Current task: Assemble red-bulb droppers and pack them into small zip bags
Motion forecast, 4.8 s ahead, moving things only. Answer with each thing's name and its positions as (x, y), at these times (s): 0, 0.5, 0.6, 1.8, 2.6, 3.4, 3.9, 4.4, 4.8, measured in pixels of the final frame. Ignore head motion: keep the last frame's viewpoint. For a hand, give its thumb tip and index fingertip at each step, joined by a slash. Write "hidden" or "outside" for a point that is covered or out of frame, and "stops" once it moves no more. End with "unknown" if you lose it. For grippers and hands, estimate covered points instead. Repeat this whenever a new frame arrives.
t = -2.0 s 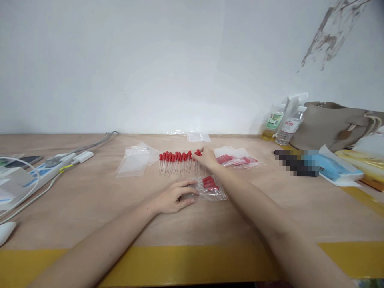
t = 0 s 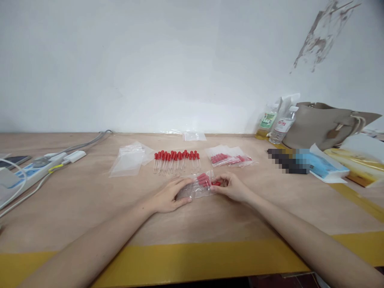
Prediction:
clear zip bag of droppers: (198, 186) (199, 187) (199, 187) (201, 188) (208, 193) (214, 160) (218, 160) stops
small clear zip bag: (126, 164) (126, 164) (126, 164) (126, 164) (126, 164) (128, 161) (148, 153) (202, 188) (201, 191)
red-bulb dropper: hidden hidden hidden hidden hidden hidden (196, 160) (196, 159) (214, 157)
left hand: (191, 200)/(197, 181) (191, 200)/(197, 181) (191, 200)/(197, 181) (192, 202)/(197, 182) (190, 203)/(197, 182) (137, 166)/(126, 166) (150, 159)/(152, 155) (187, 210)/(195, 188) (187, 204)/(196, 191)
right hand: (212, 187)/(212, 186) (212, 190)/(218, 190) (213, 188)/(219, 190) (217, 194)/(218, 177) (217, 180)/(219, 183) (217, 158)/(227, 153) (200, 160)/(201, 159) (195, 158)/(195, 155) (211, 158)/(214, 156)

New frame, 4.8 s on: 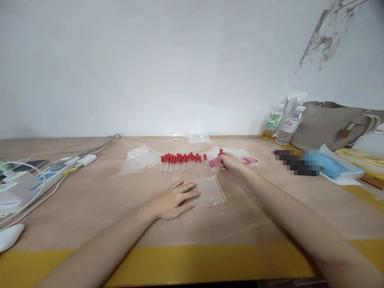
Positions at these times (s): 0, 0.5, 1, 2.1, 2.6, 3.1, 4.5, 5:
red-bulb dropper: (220, 159) (233, 175) (220, 187) (219, 187) (212, 191) (207, 196) stops
red-bulb dropper: (206, 163) (206, 163) (206, 163) (206, 163) (206, 163) (206, 163) (202, 162) (237, 172)
right hand: (217, 160)/(219, 158) (231, 174)/(239, 168) (226, 189)/(225, 186) (217, 190)/(217, 189) (220, 189)/(220, 189) (221, 191)/(221, 198) (202, 163)/(202, 158) (234, 172)/(241, 159)

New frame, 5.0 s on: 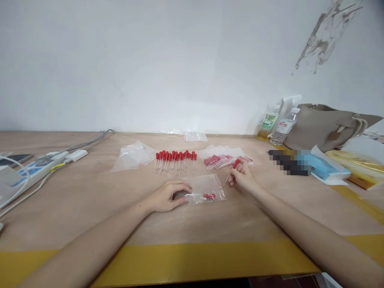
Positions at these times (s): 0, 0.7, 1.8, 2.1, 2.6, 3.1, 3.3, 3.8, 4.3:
red-bulb dropper: (232, 170) (215, 189) (202, 190) (202, 190) hidden hidden hidden hidden hidden
red-bulb dropper: (194, 161) (194, 161) (194, 159) (195, 159) (229, 168) (226, 170) (215, 179) (204, 186) hidden
left hand: (189, 201)/(193, 194) (190, 200)/(194, 185) (187, 202)/(188, 193) (188, 202)/(189, 193) (188, 201)/(185, 195) (188, 201)/(188, 191) (188, 201)/(193, 182) (189, 200)/(194, 181) (188, 202)/(194, 188)
right hand: (229, 170)/(236, 158) (221, 192)/(224, 187) unknown

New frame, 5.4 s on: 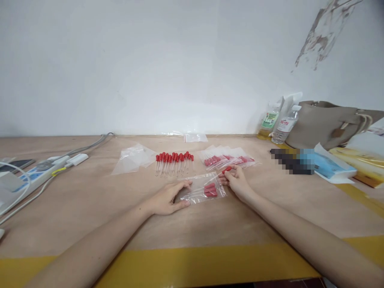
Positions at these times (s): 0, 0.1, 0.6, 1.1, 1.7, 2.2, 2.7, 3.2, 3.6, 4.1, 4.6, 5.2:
small clear zip bag: (204, 188) (204, 188) (203, 188) (203, 187) (202, 190) (204, 190) (203, 189) (203, 188) (203, 189) (204, 188) (209, 168) (208, 161)
red-bulb dropper: (220, 174) (216, 178) (203, 184) (201, 186) hidden hidden hidden hidden hidden hidden hidden hidden
red-bulb dropper: (192, 163) (192, 163) (192, 163) (192, 163) (192, 163) (228, 162) (218, 172) (205, 182) (202, 183) (199, 182) hidden hidden
left hand: (189, 204)/(192, 190) (189, 204)/(193, 185) (190, 203)/(195, 183) (189, 204)/(196, 186) (189, 206)/(194, 193) (189, 207)/(194, 191) (189, 207)/(195, 189) (189, 205)/(195, 188) (189, 205)/(195, 186) (189, 205)/(197, 189) (183, 190)/(186, 172) (141, 164)/(134, 160)
right hand: (224, 170)/(230, 167) (222, 173)/(226, 171) (212, 183)/(211, 180) (215, 182)/(213, 181) (192, 165)/(194, 157) (225, 160)/(232, 149) (220, 169)/(228, 166) (211, 180)/(214, 177) (210, 177)/(213, 178) (213, 172)/(214, 176) (220, 161)/(221, 161) (210, 161)/(215, 159)

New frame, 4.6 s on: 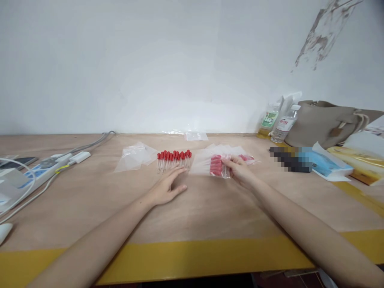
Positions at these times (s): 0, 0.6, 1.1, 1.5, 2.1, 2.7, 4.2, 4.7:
small clear zip bag: (129, 162) (130, 161) (136, 173) (194, 184) (203, 187) (208, 186) (200, 185) (201, 185)
red-bulb dropper: hidden hidden hidden hidden hidden (187, 158) (196, 185) (199, 185)
left hand: (185, 187)/(187, 170) (143, 162)/(136, 158) (151, 172)/(143, 179) (187, 202)/(193, 188) (186, 165)/(184, 164) (190, 149)/(187, 150) (192, 188)/(189, 186) (190, 184)/(186, 189)
right hand: (221, 159)/(222, 159) (211, 159)/(216, 157) (221, 167)/(223, 162) (219, 170)/(218, 170) (208, 197)/(198, 185) (209, 196)/(200, 184) (202, 195)/(195, 182) (216, 198)/(206, 175)

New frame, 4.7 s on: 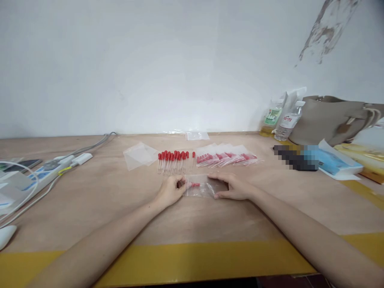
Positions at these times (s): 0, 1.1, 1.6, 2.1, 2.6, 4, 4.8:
red-bulb dropper: hidden (175, 154) (176, 177) (191, 187) (191, 186) (199, 188) (197, 188)
red-bulb dropper: (194, 161) (194, 161) (194, 161) (194, 161) (194, 161) (194, 161) (190, 151)
left hand: (191, 184)/(187, 189) (176, 144)/(172, 145) (169, 168)/(164, 169) (187, 189)/(182, 184) (185, 188)/(181, 185) (182, 174)/(180, 174) (194, 139)/(191, 146)

